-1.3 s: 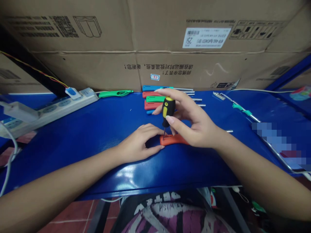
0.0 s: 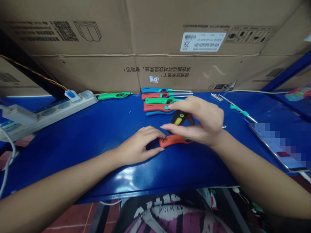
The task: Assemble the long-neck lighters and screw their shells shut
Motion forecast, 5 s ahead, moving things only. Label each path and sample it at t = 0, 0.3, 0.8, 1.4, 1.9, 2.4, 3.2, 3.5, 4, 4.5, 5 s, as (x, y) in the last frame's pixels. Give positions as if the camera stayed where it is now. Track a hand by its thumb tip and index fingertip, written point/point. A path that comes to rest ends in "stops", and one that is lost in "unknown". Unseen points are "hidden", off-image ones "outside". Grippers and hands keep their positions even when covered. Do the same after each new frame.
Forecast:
black and yellow screwdriver: (177, 121) (172, 119) (170, 116) (175, 123) (168, 118) (174, 119) (171, 119) (169, 120) (171, 120) (168, 119) (170, 122)
right hand: (165, 128)/(161, 109) (164, 127)/(157, 108) (173, 116)/(159, 96) (167, 126)/(157, 105) (172, 117)/(156, 104) (169, 119)/(158, 106) (177, 118)/(156, 103) (174, 119)/(156, 105) (168, 124)/(158, 112) (174, 119)/(155, 106) (166, 127)/(156, 115)

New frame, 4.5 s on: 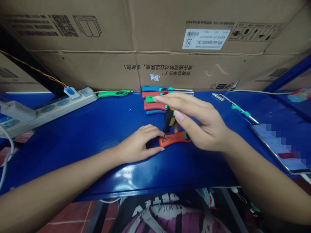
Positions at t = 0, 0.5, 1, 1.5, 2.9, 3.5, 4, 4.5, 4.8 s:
black and yellow screwdriver: (169, 118) (171, 121) (165, 126) (164, 128) (177, 122) (236, 82) (218, 96) (206, 105) (205, 106)
orange long-neck lighter: (181, 137) (179, 138) (176, 139) (184, 136) (184, 145) (181, 145) (168, 83) (167, 86) (167, 86)
left hand: (165, 149)/(167, 139) (164, 149)/(167, 139) (165, 149)/(166, 140) (165, 149)/(165, 141) (165, 152)/(170, 142) (159, 151)/(162, 141) (150, 88)/(150, 86) (153, 87)/(155, 85) (152, 88)/(153, 85)
right hand: (175, 119)/(156, 105) (167, 127)/(157, 114) (169, 126)/(154, 112) (167, 130)/(151, 116) (164, 128)/(163, 118) (229, 82)/(232, 78) (216, 99)/(213, 93) (205, 110)/(200, 105) (204, 109)/(200, 105)

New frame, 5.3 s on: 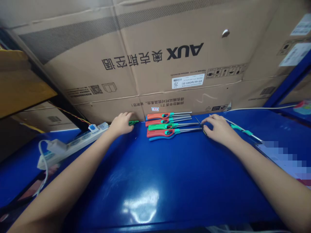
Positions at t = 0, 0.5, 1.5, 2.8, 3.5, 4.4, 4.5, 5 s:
green lighter shell half: (130, 122) (128, 123) (170, 153) (171, 140) (172, 167) (171, 164) (171, 164) (172, 161)
green lighter shell half: (130, 124) (128, 125) (170, 156) (170, 152) (167, 151) (167, 149) (167, 149) (161, 150)
left hand: (132, 125)/(134, 116) (126, 127)/(127, 125) (162, 162)/(164, 152) (161, 158)/(162, 147) (161, 160)/(165, 153) (165, 171)/(168, 157) (165, 171)/(169, 158) (162, 167)/(166, 159)
right hand: (204, 126)/(201, 124) (204, 124)/(200, 124) (183, 159)/(187, 156) (185, 138)/(188, 142) (182, 158)/(185, 157) (181, 157)/(179, 155) (181, 157)/(179, 156) (218, 121)/(218, 120)

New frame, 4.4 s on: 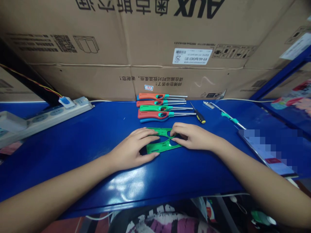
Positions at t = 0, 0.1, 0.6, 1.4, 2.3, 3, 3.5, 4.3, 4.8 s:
green lighter shell half: (164, 147) (164, 147) (166, 143) (166, 143) (154, 145) (154, 145) (154, 145) (156, 144) (157, 146)
green lighter shell half: (161, 131) (161, 131) (154, 132) stops
metal lighter neck with wire: (231, 118) (231, 118) (229, 116) (226, 112) (180, 118) (169, 134) (170, 139) (173, 142) (175, 144)
left hand: (157, 153)/(161, 140) (157, 153)/(161, 141) (154, 149)/(158, 142) (153, 148)/(158, 141) (146, 140)/(146, 126) (145, 141)/(149, 130) (146, 139)/(149, 133) (148, 143)/(153, 139) (151, 145)/(156, 142)
right hand: (173, 140)/(171, 138) (173, 140)/(171, 139) (212, 108)/(212, 106) (224, 117)/(226, 112) (182, 122)/(184, 121) (172, 138)/(172, 136) (173, 143)/(172, 142) (177, 143)/(174, 141) (179, 145)/(179, 147)

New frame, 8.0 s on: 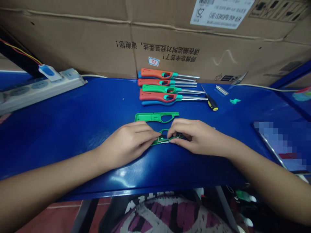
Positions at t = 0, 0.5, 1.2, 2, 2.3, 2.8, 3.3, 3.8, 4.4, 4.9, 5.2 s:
left hand: (156, 140)/(161, 138) (156, 140)/(161, 137) (155, 139)/(161, 137) (156, 149)/(164, 136) (158, 143)/(163, 133) (157, 142)/(162, 134) (156, 143)/(166, 139) (152, 144)/(163, 139) (151, 145)/(162, 141) (153, 145)/(164, 141) (154, 145)/(163, 141)
right hand: (173, 142)/(169, 140) (171, 135)/(173, 135) (170, 141)/(173, 140) (172, 137)/(173, 138) (173, 136)/(174, 138) (174, 135)/(175, 138) (176, 135)/(175, 137) (175, 137)/(172, 138) (175, 137)/(175, 137) stops

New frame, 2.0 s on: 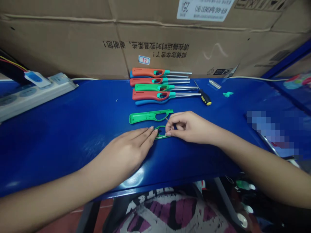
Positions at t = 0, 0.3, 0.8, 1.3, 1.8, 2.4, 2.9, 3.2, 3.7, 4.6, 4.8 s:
left hand: (151, 148)/(159, 134) (153, 142)/(158, 132) (152, 141)/(158, 132) (151, 142)/(161, 137) (147, 143)/(158, 138) stops

